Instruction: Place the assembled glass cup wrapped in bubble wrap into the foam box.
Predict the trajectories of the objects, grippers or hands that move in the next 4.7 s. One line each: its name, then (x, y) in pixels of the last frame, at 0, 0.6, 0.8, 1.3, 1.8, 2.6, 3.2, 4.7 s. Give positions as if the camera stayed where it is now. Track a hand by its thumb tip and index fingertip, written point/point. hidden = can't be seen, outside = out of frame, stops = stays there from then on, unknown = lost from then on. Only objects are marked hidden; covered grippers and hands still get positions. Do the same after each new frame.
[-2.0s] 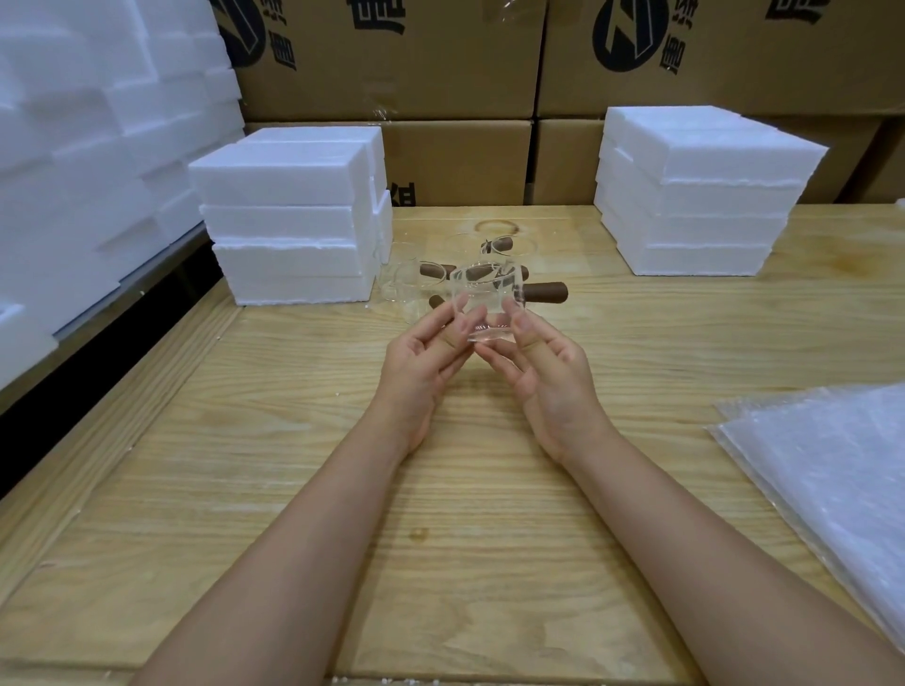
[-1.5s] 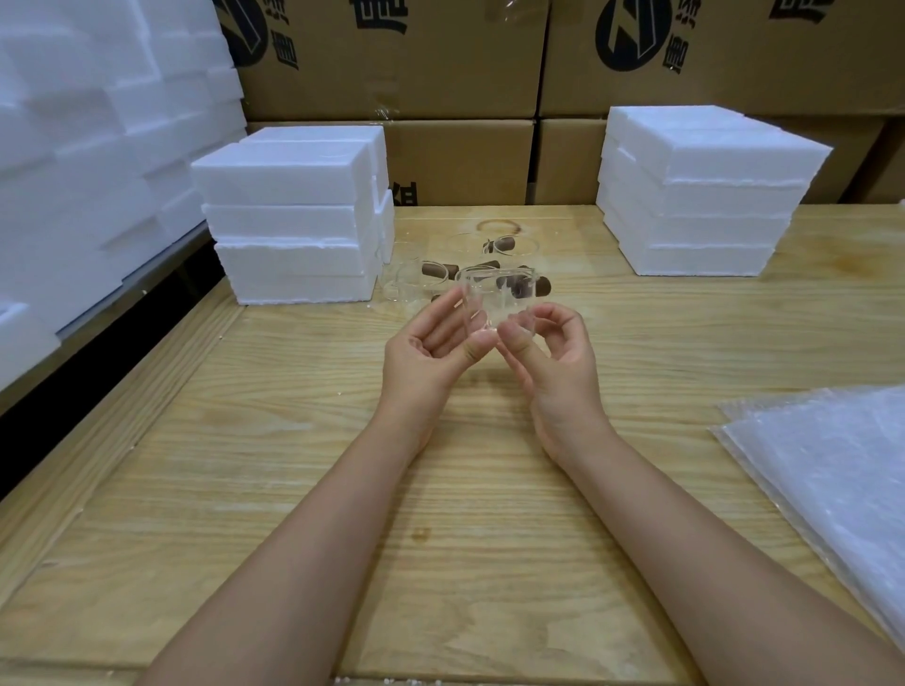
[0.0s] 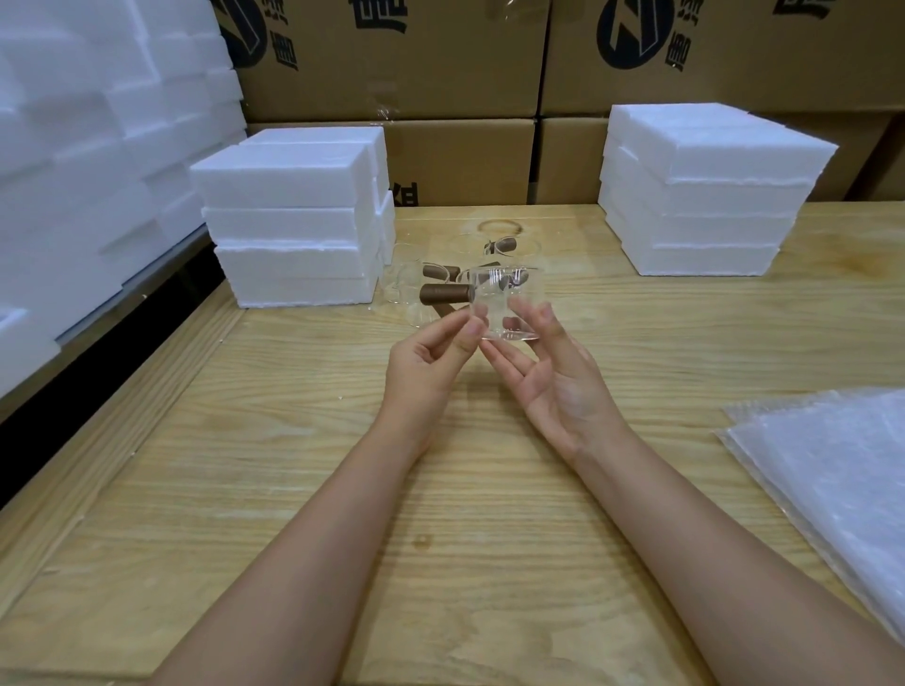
glass cup with wooden handle: (505, 301) (515, 316) (519, 312) (509, 312) (500, 314) (490, 326) (495, 334) (466, 331)
left hand: (478, 326)/(480, 309) (502, 342)/(487, 318) (493, 328)/(482, 312) (477, 320)/(494, 308) (467, 308)/(477, 301) (486, 325)/(473, 311) (519, 362)/(468, 312) (479, 321)/(470, 301)
right hand: (538, 305)/(505, 299) (518, 316)/(529, 306) (538, 310)/(524, 309) (541, 302)/(501, 301) (519, 309)/(501, 303) (552, 314)/(547, 316) (584, 306)/(566, 338) (528, 306)/(480, 310)

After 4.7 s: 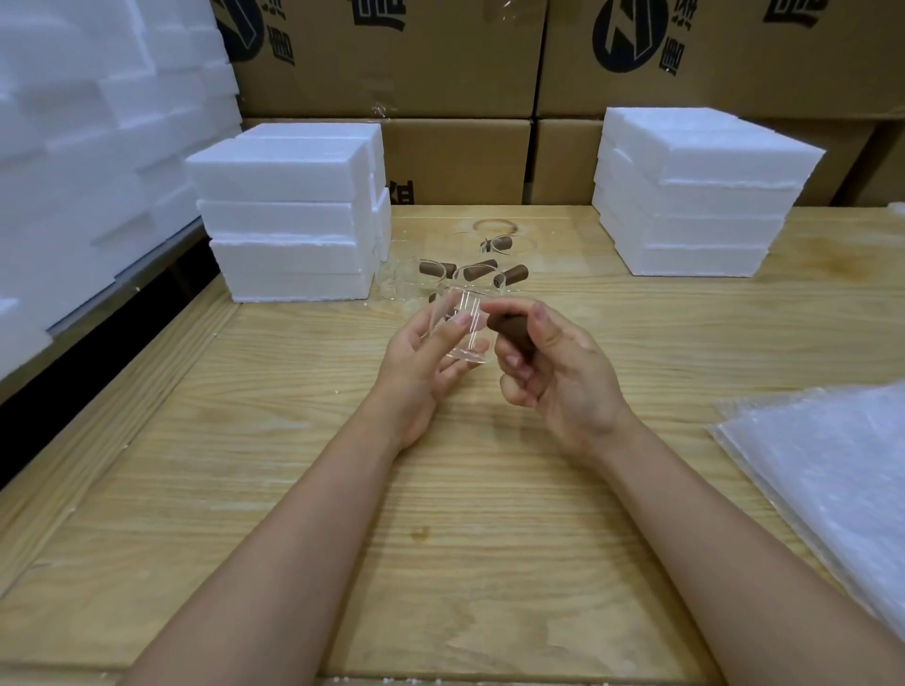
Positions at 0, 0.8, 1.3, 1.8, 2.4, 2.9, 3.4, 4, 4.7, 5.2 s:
glass cup with wooden handle: (464, 325) (482, 334) (487, 328) (489, 330) (492, 331) (497, 334) (496, 337) (495, 333) (485, 330) (479, 329)
left hand: (477, 316)/(466, 297) (501, 344)/(471, 310) (515, 372)/(467, 300) (504, 358)/(467, 303) (531, 362)/(479, 298) (530, 374)/(485, 299) (508, 361)/(486, 290) (519, 370)/(489, 288) (524, 374)/(473, 307) (504, 356)/(461, 294)
right hand: (525, 301)/(478, 304) (533, 317)/(534, 332) (562, 330)/(539, 339) (570, 285)/(522, 312) (536, 310)/(534, 319) (543, 313)/(537, 328) (537, 326)/(530, 325) (541, 326)/(529, 323) (539, 302)/(547, 314) (534, 317)/(528, 319)

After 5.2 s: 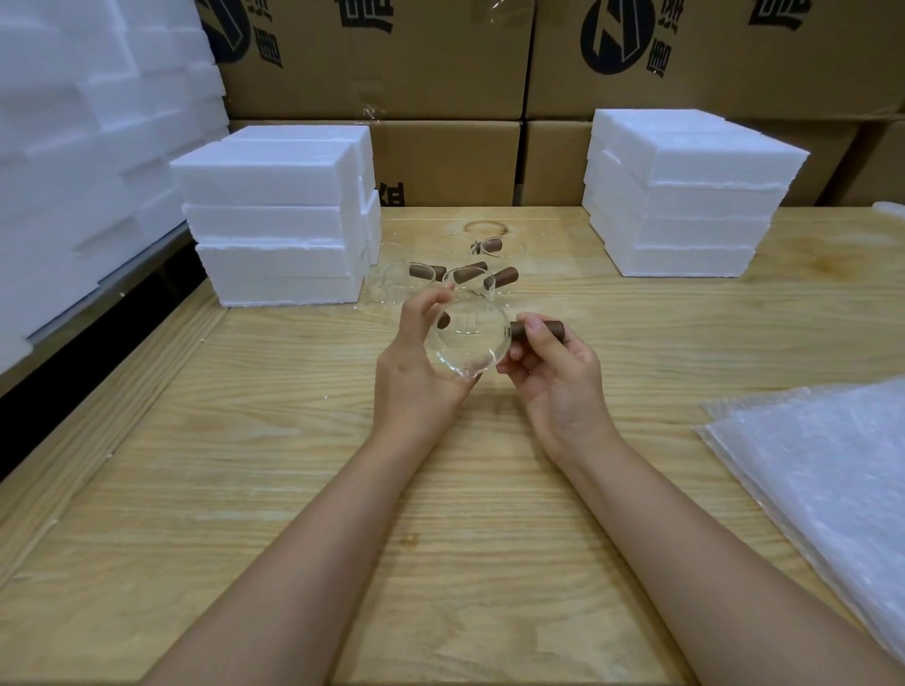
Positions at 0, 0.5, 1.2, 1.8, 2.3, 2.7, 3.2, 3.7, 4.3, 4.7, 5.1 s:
glass cup with wooden handle: (468, 332) (486, 336) (462, 350) (454, 349) (454, 349) (454, 349) (454, 349) (454, 349) (461, 311) (512, 348) (534, 361)
bubble wrap bag: (827, 478) (827, 478) (827, 478) (787, 464) (682, 251) (518, 312) (597, 372) (576, 397) (553, 390) (545, 375) (543, 380)
left hand: (493, 359)/(449, 298) (514, 373)/(466, 308) (484, 379)/(437, 327) (489, 329)/(412, 274) (521, 359)/(514, 378) (521, 355)/(494, 290) (542, 361)/(514, 287) (532, 377)/(540, 369) (518, 370)/(522, 378) (483, 350)/(491, 378) (475, 315)/(483, 310)
right hand: (523, 320)/(517, 322) (536, 313)/(541, 321) (535, 318)/(543, 309) (791, 442)/(815, 456) (742, 214)/(728, 220) (568, 359)/(563, 355) (688, 307)/(674, 299) (525, 309)/(525, 315) (508, 316)/(504, 318) (574, 363)/(550, 349) (590, 366)/(585, 362)

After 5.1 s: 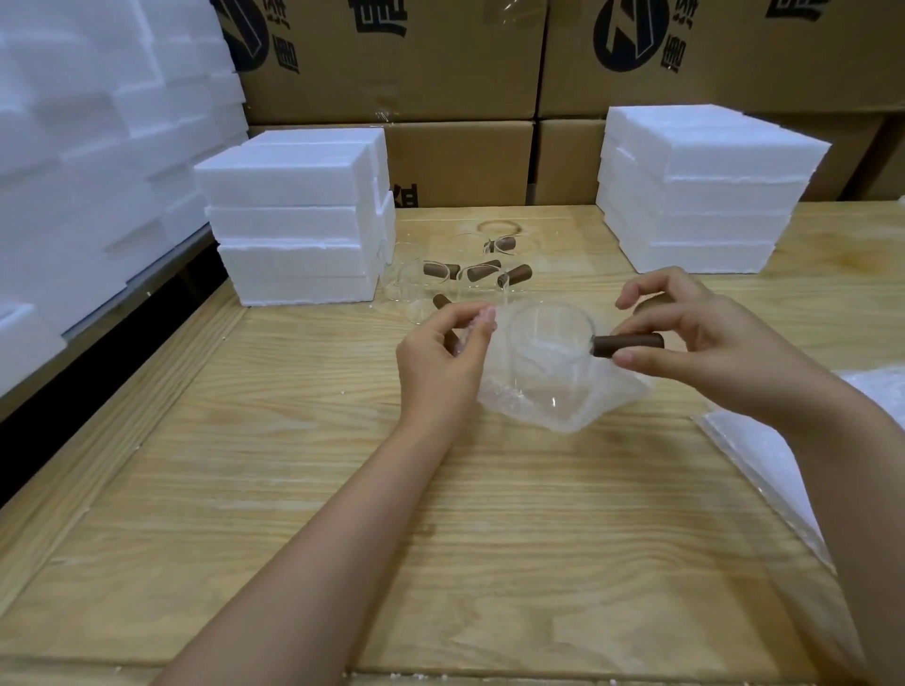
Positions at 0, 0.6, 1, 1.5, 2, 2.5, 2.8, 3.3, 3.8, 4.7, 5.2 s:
glass cup with wooden handle: (549, 354) (534, 365) (558, 327) (528, 345) (514, 345) (507, 341) (497, 341) (488, 328) (512, 317) (510, 364) (532, 358)
bubble wrap bag: (559, 371) (553, 375) (582, 322) (557, 335) (514, 335) (514, 326) (506, 327) (522, 282) (553, 265) (516, 354) (538, 351)
left hand: (490, 311)/(498, 305) (528, 299)/(539, 295) (451, 294)/(442, 269) (533, 336)/(515, 303) (529, 312)/(516, 301) (511, 311)/(516, 297) (466, 301)/(519, 306) (480, 306)/(511, 299) (506, 346)/(492, 301) (521, 396)/(517, 319) (545, 366)/(552, 295)
right hand: (606, 359)/(601, 356) (566, 365)/(572, 365) (622, 333)/(609, 330) (598, 330)/(576, 324) (507, 358)/(503, 352) (591, 334)/(568, 322) (545, 375)/(552, 375) (647, 282)/(600, 284) (578, 263)/(581, 264) (528, 353)/(531, 325) (543, 360)/(533, 322)

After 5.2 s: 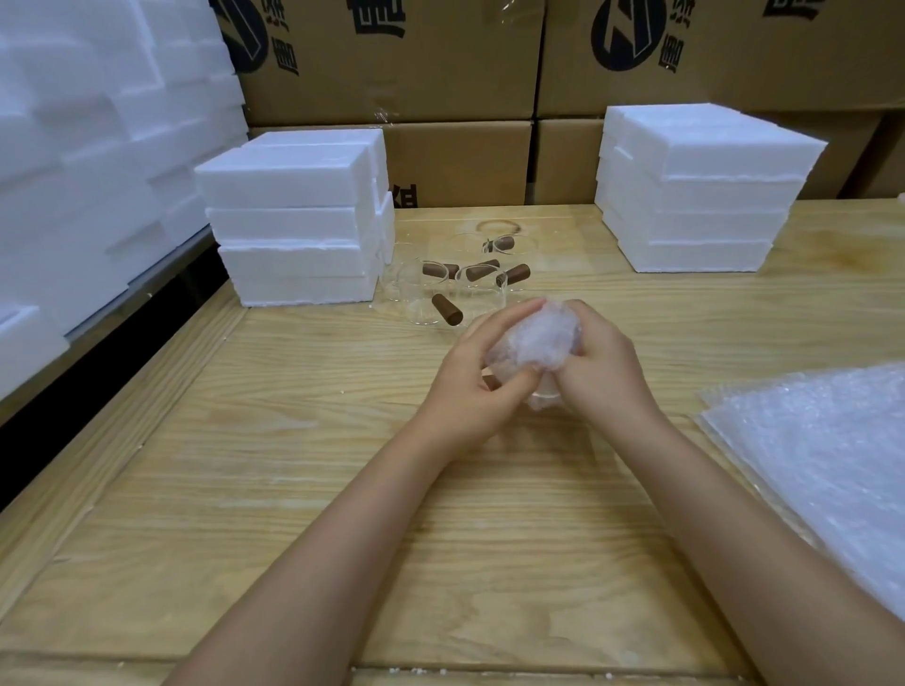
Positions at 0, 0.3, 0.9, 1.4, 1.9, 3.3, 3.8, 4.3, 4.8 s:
glass cup with wooden handle: (529, 356) (510, 360) (505, 359) (537, 362) (507, 348) (431, 345) stops
bubble wrap bag: (534, 349) (510, 356) (505, 356) (538, 359) (510, 348) (434, 343) stops
white foam box half: (735, 150) (735, 150) (735, 150) (735, 150) (735, 150) (735, 150) (732, 148) (736, 132) (658, 295)
white foam box half: (730, 194) (730, 194) (730, 194) (730, 194) (730, 194) (730, 194) (728, 191) (726, 193) (649, 346)
left hand: (542, 365)/(548, 294) (490, 372)/(514, 306) (481, 358)/(507, 306) (540, 403)/(540, 305) (486, 315)/(491, 366) (524, 192)/(515, 189) (667, 155)/(649, 158) (614, 152)/(643, 164) (562, 261)/(551, 318)
right hand: (540, 359)/(530, 321) (479, 340)/(502, 305) (503, 357)/(499, 299) (541, 365)/(529, 326) (554, 322)/(559, 322) (807, 188)/(809, 180) (834, 130)/(823, 157) (877, 113)/(826, 158) (761, 256)/(727, 281)

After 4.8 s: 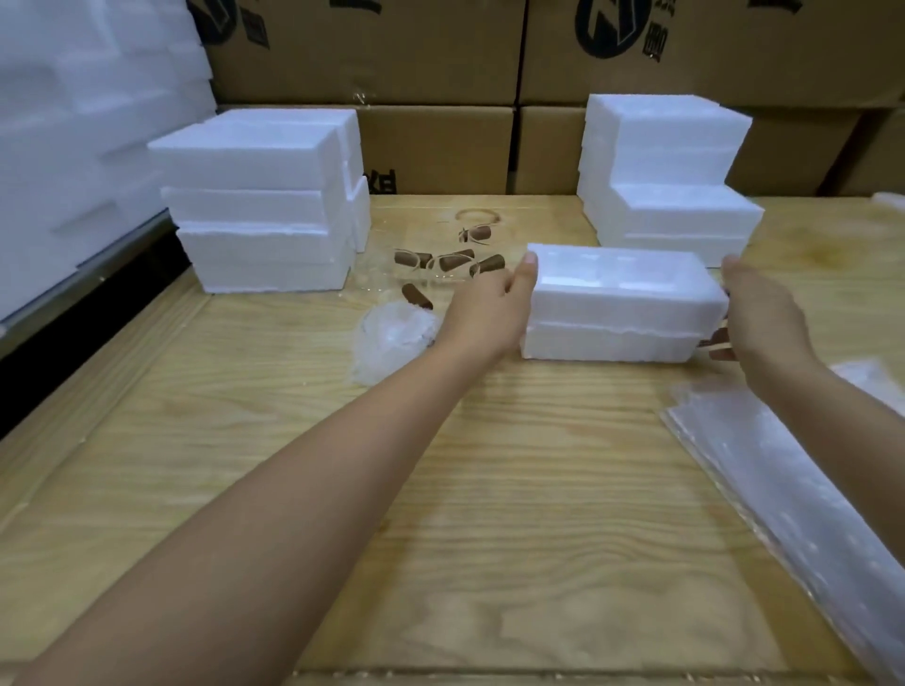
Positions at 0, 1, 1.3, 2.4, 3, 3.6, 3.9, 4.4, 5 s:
glass cup with wooden handle: (396, 344) (396, 344) (396, 344) (435, 321) (448, 348) (431, 352) (429, 367) (421, 372) (422, 369)
bubble wrap bag: (396, 344) (396, 344) (396, 344) (441, 317) (454, 346) (436, 350) (434, 365) stops
white foam box half: (625, 289) (469, 453) (454, 439) stops
white foam box half: (617, 341) (585, 331) stops
left hand: (531, 252)/(522, 310) (386, 386)/(353, 414) (337, 327)/(332, 304) (390, 265)/(404, 311) (432, 344)/(428, 301) (407, 347)/(408, 298) (406, 371)/(407, 327) (405, 380)/(402, 349) (423, 367)/(425, 314)
right hand: (732, 251)/(698, 275) (569, 404)/(628, 442) (521, 308)/(532, 322) (508, 282)/(516, 331) (527, 338)/(514, 344) (499, 339)/(495, 338) (489, 358)/(487, 357) (484, 377)/(488, 375) (577, 296)/(555, 286)

